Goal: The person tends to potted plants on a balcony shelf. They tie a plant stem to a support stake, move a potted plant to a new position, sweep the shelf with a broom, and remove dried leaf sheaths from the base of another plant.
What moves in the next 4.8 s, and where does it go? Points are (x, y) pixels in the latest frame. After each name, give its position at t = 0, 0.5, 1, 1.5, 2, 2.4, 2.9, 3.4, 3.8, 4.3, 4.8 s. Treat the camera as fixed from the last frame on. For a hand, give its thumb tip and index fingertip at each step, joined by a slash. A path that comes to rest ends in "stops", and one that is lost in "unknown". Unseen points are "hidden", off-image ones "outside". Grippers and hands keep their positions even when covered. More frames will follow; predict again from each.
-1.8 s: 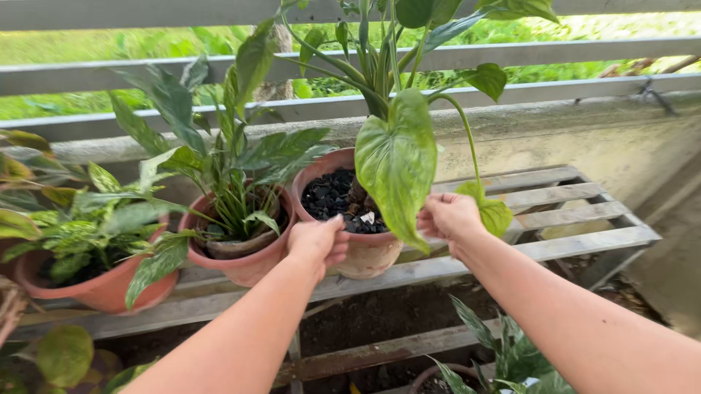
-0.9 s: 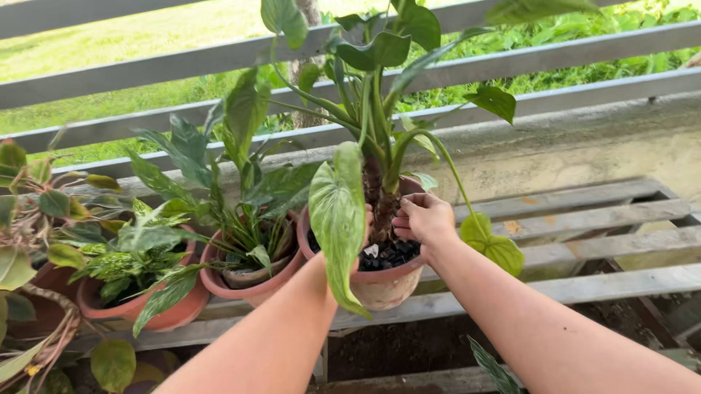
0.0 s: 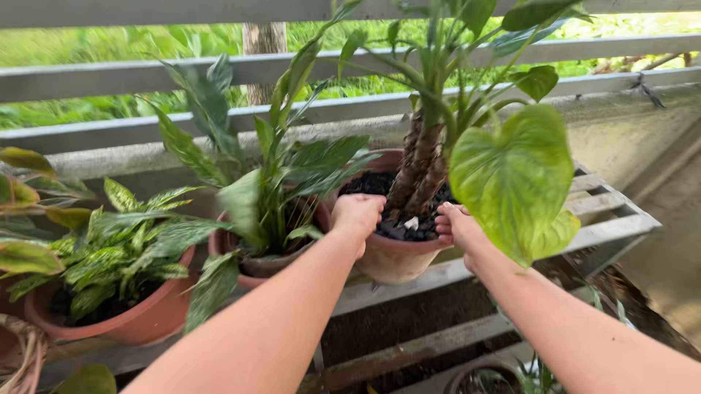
terracotta pot with alocasia plant: (403, 197) (409, 183) (409, 183) (409, 183) (410, 194) (416, 184) (408, 184) (407, 193) (405, 194) (393, 191) (396, 191)
left hand: (381, 204)/(383, 207) (393, 208)/(397, 205) (394, 211)/(385, 205) (412, 200)/(416, 203) (406, 149)/(398, 136) (413, 133)/(412, 132) (406, 137)/(405, 142) (404, 128)/(406, 127) (412, 127)/(410, 142) (384, 164)/(387, 159) (409, 130)/(408, 139)
right hand: (441, 208)/(438, 213) (440, 218)/(442, 212) (433, 210)/(434, 206) (418, 205)/(418, 201) (465, 203)/(466, 198) (471, 203)/(470, 197) (457, 199)/(454, 193) (445, 200)/(440, 192) (441, 211)/(434, 200) (441, 215)/(440, 197) (442, 214)/(438, 203)

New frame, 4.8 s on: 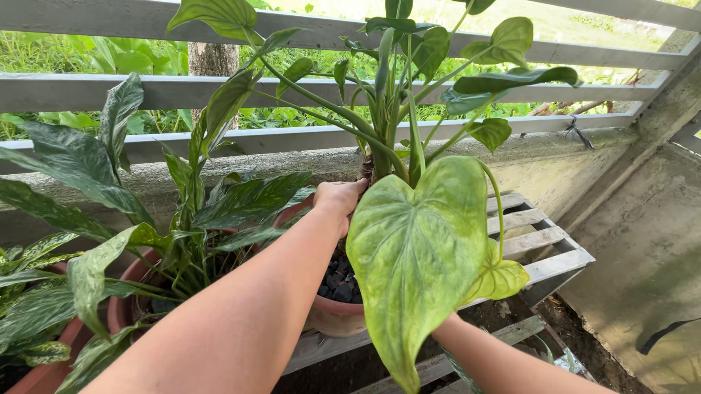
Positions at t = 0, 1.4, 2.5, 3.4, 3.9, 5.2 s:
terracotta pot with alocasia plant: (350, 243) (345, 248) (341, 256) (349, 254) (346, 262) (343, 273)
left hand: (367, 176)/(366, 185) (364, 178)/(356, 181) (359, 198)/(354, 188) (360, 189)/(355, 188) (337, 286)/(329, 281) (393, 358)/(375, 347)
right hand: (400, 270)/(396, 254) (393, 271)/(389, 258) (388, 267)/(380, 257) (352, 266)/(344, 260) (384, 275)/(379, 267) (414, 275)/(413, 243)

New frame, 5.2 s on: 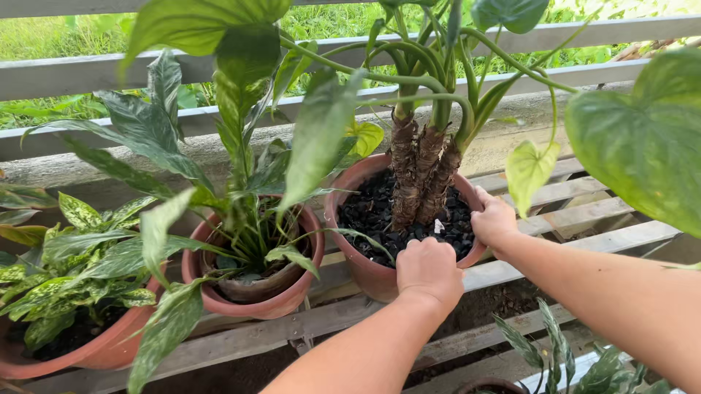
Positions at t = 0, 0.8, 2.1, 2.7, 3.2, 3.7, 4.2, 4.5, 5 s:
left hand: (460, 275)/(443, 267) (395, 191)/(398, 192) (402, 183)/(404, 188) (404, 198)/(398, 204) (396, 203)/(394, 203) (405, 202)/(399, 203) (401, 203)/(399, 205) (399, 214)/(394, 218) (416, 212)/(393, 202)
right hand: (478, 214)/(477, 186) (481, 238)/(500, 211) (443, 189)/(460, 180) (443, 188)/(458, 177) (442, 190)/(457, 178) (438, 193)/(451, 182) stops

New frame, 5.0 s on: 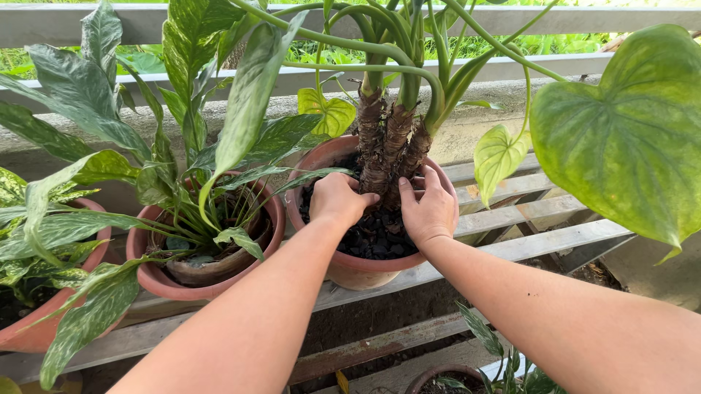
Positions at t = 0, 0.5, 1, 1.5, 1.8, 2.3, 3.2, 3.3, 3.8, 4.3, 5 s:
terracotta pot with alocasia plant: (381, 195) (379, 196) (379, 195) (387, 195) (387, 197) (391, 200) (398, 191) stops
left hand: (376, 199)/(354, 186) (365, 193)/(362, 196) (360, 222)/(361, 220) (378, 194)/(364, 189) (373, 193)/(367, 195) (389, 176)/(377, 181) (396, 173)/(387, 177) (395, 179)/(384, 183) (405, 165)/(384, 171) (394, 177)/(386, 179) (400, 162)/(391, 172)
right hand: (402, 180)/(418, 167) (404, 182)/(422, 169) (404, 181)/(422, 170) (406, 181)/(425, 168) (405, 180)/(426, 169) (406, 182)/(428, 168) (407, 185)/(430, 168) stops

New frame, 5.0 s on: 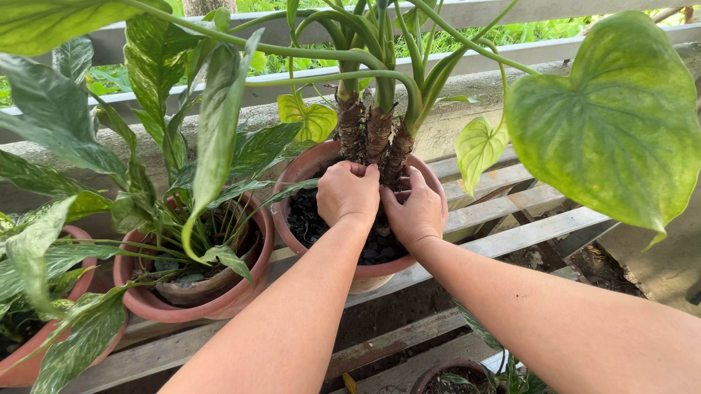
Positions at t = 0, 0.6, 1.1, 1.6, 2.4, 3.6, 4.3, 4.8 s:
terracotta pot with alocasia plant: (377, 197) (372, 192) (360, 197) stops
left hand: (373, 165)/(365, 176) (366, 187)/(357, 196) (342, 167)/(342, 170) (339, 201)/(338, 193) (336, 223)/(336, 213) stops
right hand: (382, 188)/(406, 167) (381, 188)/(404, 171) (378, 191)/(401, 170) (386, 172)/(406, 172) (393, 174)/(392, 192) (370, 168)/(384, 146) (378, 162)/(381, 163) (375, 192)/(379, 181)

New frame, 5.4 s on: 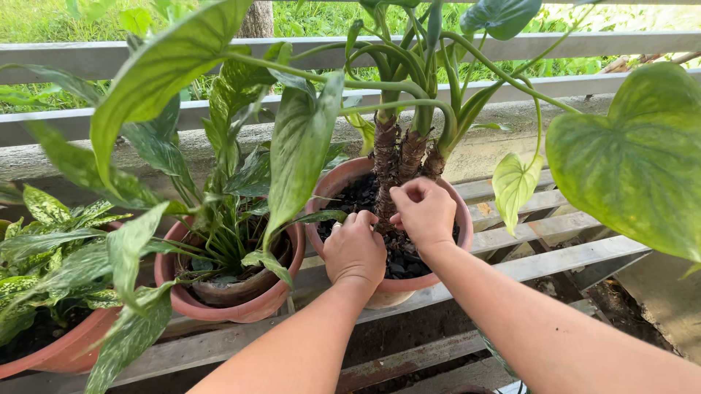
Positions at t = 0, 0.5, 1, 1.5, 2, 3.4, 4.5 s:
terracotta pot with alocasia plant: (390, 210) (392, 208) (392, 209) (394, 209) (395, 210) (412, 209) (413, 210)
left hand: (372, 232)/(372, 224) (375, 232)/(374, 223) (376, 231)/(375, 222) (376, 233)/(374, 223) (376, 231)/(376, 223) (402, 168)/(394, 180) (400, 167)/(394, 173)
right hand: (393, 188)/(397, 194) (396, 172)/(395, 169) (397, 172)/(396, 172) (407, 199)/(415, 192) (401, 178)/(400, 174) (421, 230)/(427, 238) (423, 229)/(429, 236)

